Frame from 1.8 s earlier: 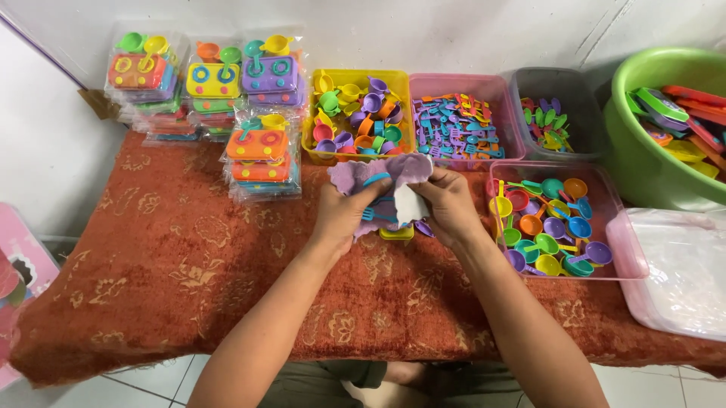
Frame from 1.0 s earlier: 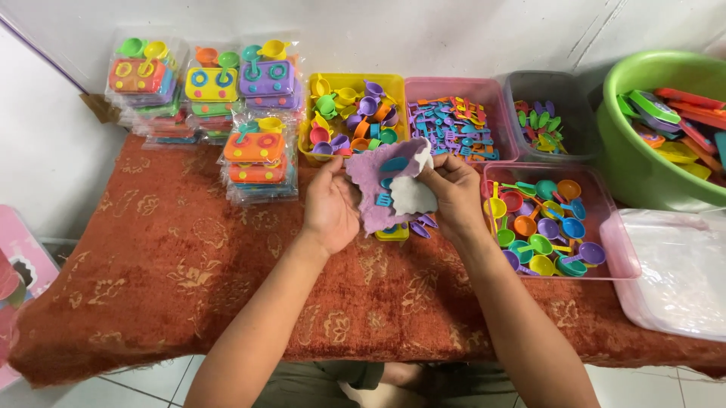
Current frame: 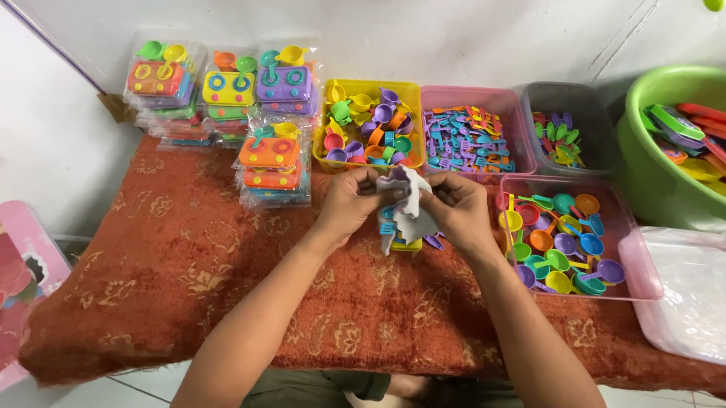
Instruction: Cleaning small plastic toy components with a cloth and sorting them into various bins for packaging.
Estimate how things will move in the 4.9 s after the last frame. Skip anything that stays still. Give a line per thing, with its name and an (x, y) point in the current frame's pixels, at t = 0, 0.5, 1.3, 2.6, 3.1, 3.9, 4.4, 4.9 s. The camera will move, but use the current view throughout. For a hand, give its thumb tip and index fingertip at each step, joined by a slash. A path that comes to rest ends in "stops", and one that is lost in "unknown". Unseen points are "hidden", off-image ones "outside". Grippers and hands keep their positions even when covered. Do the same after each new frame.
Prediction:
purple and grey cloth: (408, 204) (400, 205) (397, 199) (403, 185) stops
blue toy utensil set: (388, 221) (381, 221) (376, 214) (390, 175) (390, 178) hidden hidden hidden
left hand: (404, 196)/(395, 186) (397, 193)/(390, 188) (394, 185)/(386, 180) (394, 198)/(388, 173) (393, 197)/(388, 184) (392, 196)/(393, 187) (385, 194)/(390, 187) (383, 194)/(388, 186)
right hand: (411, 194)/(416, 187) (407, 195)/(410, 195) (405, 194)/(408, 183) (412, 192)/(421, 186) (404, 193)/(412, 190) (395, 192)/(411, 195) stops

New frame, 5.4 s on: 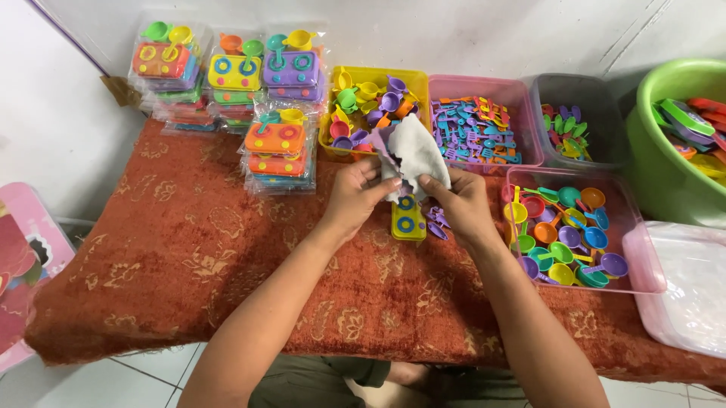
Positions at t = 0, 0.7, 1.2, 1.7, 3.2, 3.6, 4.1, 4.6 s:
purple and grey cloth: (410, 156) (412, 165) (411, 160) (415, 165) (411, 179) (411, 177) (405, 194) (404, 194)
left hand: (404, 182)/(398, 162) (409, 185)/(400, 167) (401, 180)/(396, 161) (405, 185)/(402, 165) (397, 184)/(403, 178) (404, 187)/(405, 172) (402, 188)/(397, 188) (399, 189)/(391, 184)
right hand: (420, 178)/(423, 184) (415, 180)/(424, 187) (418, 175)/(423, 184) (428, 165)/(427, 168) (420, 180)/(426, 173) (418, 182)/(426, 170) (417, 179)/(413, 183) (412, 186)/(413, 184)

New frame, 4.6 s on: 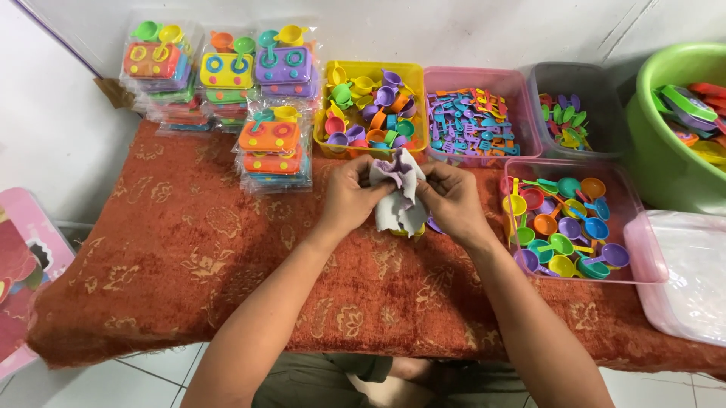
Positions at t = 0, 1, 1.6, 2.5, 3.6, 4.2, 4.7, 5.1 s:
purple and grey cloth: (399, 190) (394, 185) (406, 170) (405, 168) (394, 151) (357, 144) (310, 146) (298, 133)
blue toy utensil set: hidden hidden hidden hidden (400, 173) (418, 168) (412, 194) (415, 199)
left hand: (395, 185)/(386, 181) (386, 173)/(387, 166) (396, 180)/(395, 164) (393, 182)/(390, 160) (383, 161)/(384, 173) (341, 142)/(349, 164) (294, 141)/(287, 148) (271, 140)/(270, 117)
right hand: (408, 181)/(409, 179) (400, 185)/(405, 191) (415, 174)/(417, 182) (406, 182)/(413, 166) (407, 174)/(420, 158) (437, 168)/(439, 169) (416, 180)/(421, 169) (380, 132)/(379, 125)

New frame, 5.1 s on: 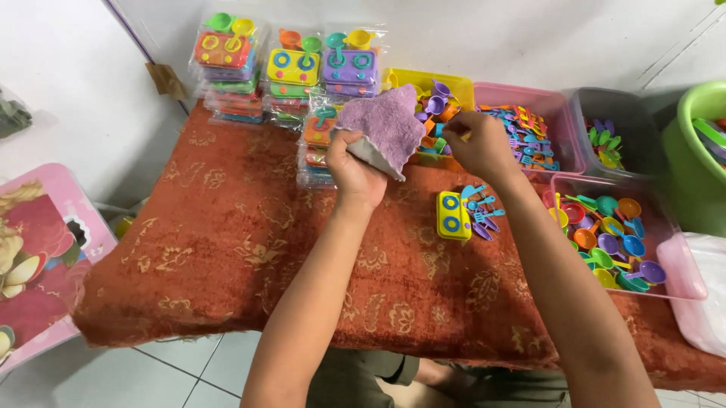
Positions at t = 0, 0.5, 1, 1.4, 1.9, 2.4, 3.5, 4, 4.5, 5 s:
purple and grey cloth: (382, 128) (387, 126) (400, 139) (426, 159) (455, 153) (482, 169) (488, 181) (495, 178) (493, 188) (479, 188)
small orange toy cup: (449, 112) (452, 105) (456, 95) (423, 149) (429, 158) (461, 169) hidden (476, 165) (467, 179) (458, 192)
left hand: (359, 132)/(355, 112) (365, 140)/(350, 139) (379, 139)/(369, 143) (388, 140)/(402, 135) (399, 142)/(420, 134) (446, 153)/(467, 152) (470, 171)/(472, 168) (475, 171)/(476, 168) (494, 181)/(488, 160) (474, 169)/(476, 176)
right hand: (448, 135)/(447, 128) (440, 135)/(425, 106) (451, 106)/(467, 97) (463, 149)/(468, 139) (478, 161)/(476, 152) (491, 173)/(499, 157) (498, 178)/(495, 185) (495, 170)/(504, 158) (485, 174)/(492, 173) (484, 176)/(490, 176)

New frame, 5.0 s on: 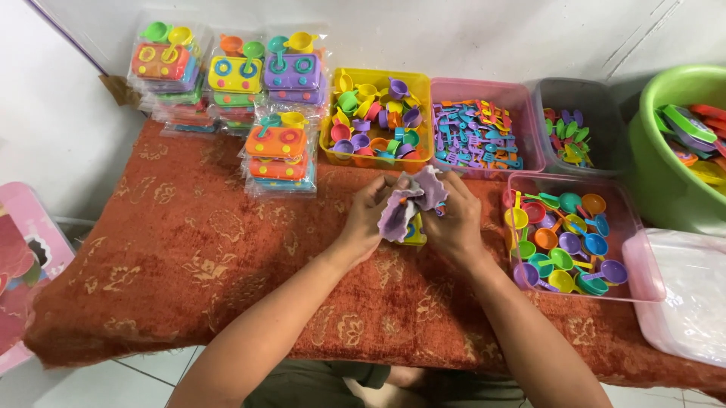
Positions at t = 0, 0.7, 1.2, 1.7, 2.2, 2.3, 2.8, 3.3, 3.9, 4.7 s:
purple and grey cloth: (411, 202) (411, 196) (406, 186) (394, 204) (399, 204) (404, 202) stops
small orange toy cup: (403, 202) (398, 189) (394, 180) hidden hidden hidden hidden hidden hidden hidden
left hand: (406, 181)/(412, 187) (412, 188)/(410, 174) (380, 175)/(392, 166) (405, 179)/(400, 190) (401, 171)/(396, 193) (398, 171)/(404, 188) (401, 179)/(414, 182) (408, 179)/(416, 188) (409, 175)/(410, 201) (415, 177)/(413, 183)
right hand: (413, 189)/(417, 190) (426, 208)/(409, 192) (445, 176)/(435, 169) (401, 219)/(399, 209) (397, 216)/(394, 210) (403, 209)/(403, 204) (407, 199)/(407, 201) (400, 211)/(411, 199) (400, 214)/(405, 197) (401, 202)/(406, 193)

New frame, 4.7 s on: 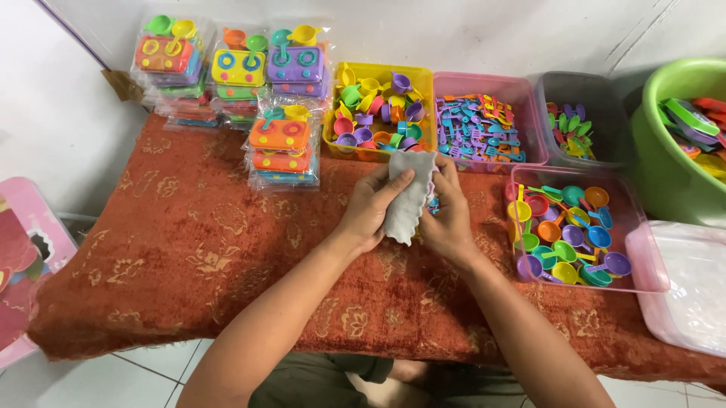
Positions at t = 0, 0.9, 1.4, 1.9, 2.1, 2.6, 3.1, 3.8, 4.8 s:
purple and grey cloth: (410, 194) (415, 172) (407, 184) (406, 184) (409, 185) (413, 189) (414, 193) (421, 181) (422, 189)
small orange toy cup: hidden (398, 167) (402, 174) hidden hidden hidden hidden (432, 170) hidden
left hand: (417, 166)/(415, 172) (397, 176)/(403, 150) (397, 180)/(405, 169) (397, 180)/(404, 179) (400, 181)/(401, 180) (409, 186)/(405, 188) (406, 191)/(407, 189) (413, 168)/(417, 174) (421, 181)/(418, 172)
right hand: (403, 191)/(408, 182) (437, 182)/(423, 163) (414, 183)/(424, 161) (411, 185)/(409, 166) (415, 185)/(418, 169) (422, 183)/(420, 181) (423, 183)/(422, 180) (429, 171)/(435, 169) (425, 177)/(429, 176)

